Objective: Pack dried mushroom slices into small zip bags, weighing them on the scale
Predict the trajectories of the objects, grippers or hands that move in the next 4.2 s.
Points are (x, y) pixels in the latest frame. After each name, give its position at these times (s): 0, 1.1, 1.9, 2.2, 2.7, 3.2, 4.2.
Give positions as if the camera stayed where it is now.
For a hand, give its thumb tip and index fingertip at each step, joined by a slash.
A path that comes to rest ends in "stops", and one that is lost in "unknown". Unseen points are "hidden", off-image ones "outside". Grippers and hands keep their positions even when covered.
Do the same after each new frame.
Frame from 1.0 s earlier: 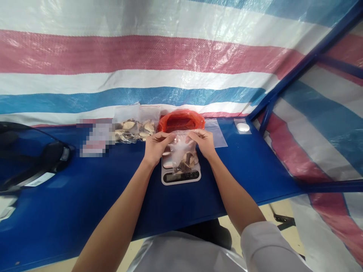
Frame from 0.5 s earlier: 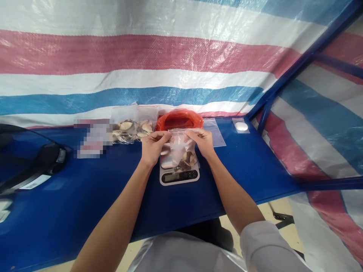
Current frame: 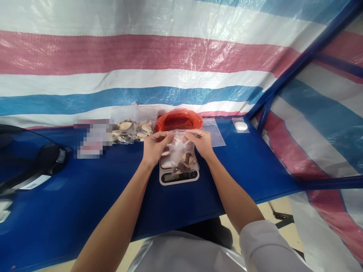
left hand: (175, 135)/(172, 136) (182, 134)/(178, 136) (184, 134)/(180, 135) (180, 133)/(178, 135) stops

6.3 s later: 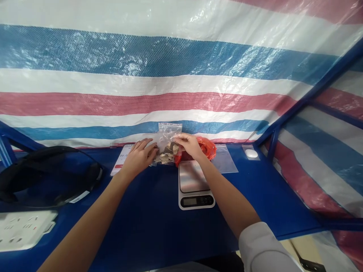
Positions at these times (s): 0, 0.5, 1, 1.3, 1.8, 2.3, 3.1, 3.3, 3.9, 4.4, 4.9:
small clear zip bag for mushroom slices: (169, 142) (166, 146) (165, 149) (165, 150) (169, 150) stops
left hand: (156, 149)/(158, 145) (153, 150)/(155, 144) (154, 149)/(157, 143) (155, 148)/(157, 142) (161, 156)/(163, 148) (177, 176)/(177, 168) (176, 179)/(175, 167) (176, 179)/(175, 167) (176, 179)/(175, 167) (176, 178)/(175, 168) (176, 161)/(178, 152)
right hand: (174, 139)/(173, 140) (175, 140)/(175, 133) (162, 151)/(161, 144) (162, 150)/(162, 144) (189, 157)/(186, 152) (215, 175)/(212, 167) (214, 179)/(211, 168) unknown

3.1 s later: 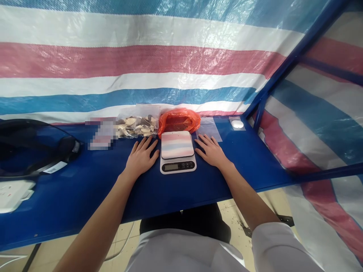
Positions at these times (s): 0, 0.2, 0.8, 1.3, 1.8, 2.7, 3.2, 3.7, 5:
small clear zip bag for mushroom slices: (147, 122) (147, 122) (147, 122) (147, 122) (147, 122) (147, 119) (144, 116) (168, 126) (170, 139)
left hand: (157, 150)/(158, 140) (157, 151)/(157, 140) (157, 150)/(157, 140) (157, 149)/(157, 141) (153, 130)/(156, 122) (151, 123)/(155, 119) (150, 115)/(151, 111) (164, 129)/(162, 127) (171, 128)/(169, 135)

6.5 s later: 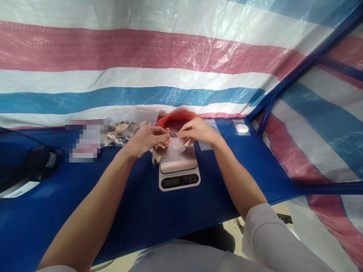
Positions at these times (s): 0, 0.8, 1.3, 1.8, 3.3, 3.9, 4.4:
small clear zip bag for mushroom slices: (167, 147) (168, 147) (169, 143) (170, 142) (175, 127) (173, 119) (172, 118)
left hand: (174, 138)/(169, 142) (168, 136)/(164, 138) (180, 143)/(176, 125) (181, 145)/(176, 125) unknown
right hand: (178, 136)/(178, 140) (178, 139)/(179, 140) (182, 136)/(183, 139) (184, 129)/(183, 133) (191, 115)/(187, 116) (186, 110)/(184, 112) (186, 111)/(184, 116)

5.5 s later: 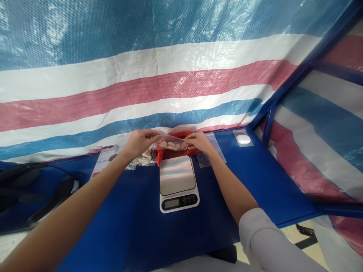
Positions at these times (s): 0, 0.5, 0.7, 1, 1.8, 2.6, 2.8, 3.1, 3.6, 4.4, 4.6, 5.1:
small clear zip bag for mushroom slices: (170, 142) (171, 140) (171, 140) (170, 139) (171, 138) (172, 138) (172, 136) (170, 137) (168, 137) (164, 138) (164, 138) (163, 143)
left hand: (163, 135)/(161, 137) (162, 132)/(161, 134) (162, 135)/(159, 136) (157, 132)/(158, 135) (160, 127)/(161, 129) (159, 127)/(159, 130) (159, 128)/(158, 130) (158, 128)/(159, 131) (155, 126)/(155, 131) (153, 128)/(153, 133) (152, 130)/(152, 132) (150, 137)/(152, 137)
right hand: (184, 142)/(185, 145) (181, 142)/(183, 144) (182, 143)/(184, 145) (182, 141)/(183, 143) (182, 140)/(183, 141) (181, 140)/(181, 141) (182, 138)/(182, 140) (180, 139)/(180, 140) (179, 139)/(179, 140) (176, 140)/(176, 140) (178, 139)/(177, 138) (177, 143)/(178, 140)

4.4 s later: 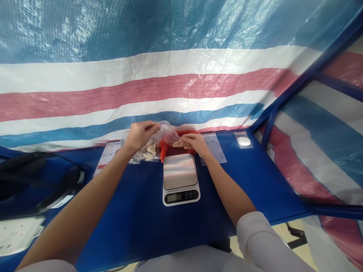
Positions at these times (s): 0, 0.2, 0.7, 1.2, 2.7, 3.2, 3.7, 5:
small clear zip bag for mushroom slices: (169, 136) (170, 135) (169, 140) (172, 145) (181, 159) (199, 155) (215, 152) (214, 147)
left hand: (160, 125)/(160, 130) (159, 128)/(159, 129) (157, 134)/(158, 134) (159, 138)/(160, 139) (180, 153)/(179, 150) (199, 147)/(199, 148) (204, 151)/(206, 150) (215, 162)/(214, 159)
right hand: (181, 138)/(180, 138) (182, 137)/(182, 136) (181, 141)/(182, 138) (187, 143)/(187, 140) (196, 151)/(196, 149) (212, 145)/(210, 139) (220, 139)/(220, 139) (210, 139)/(206, 136)

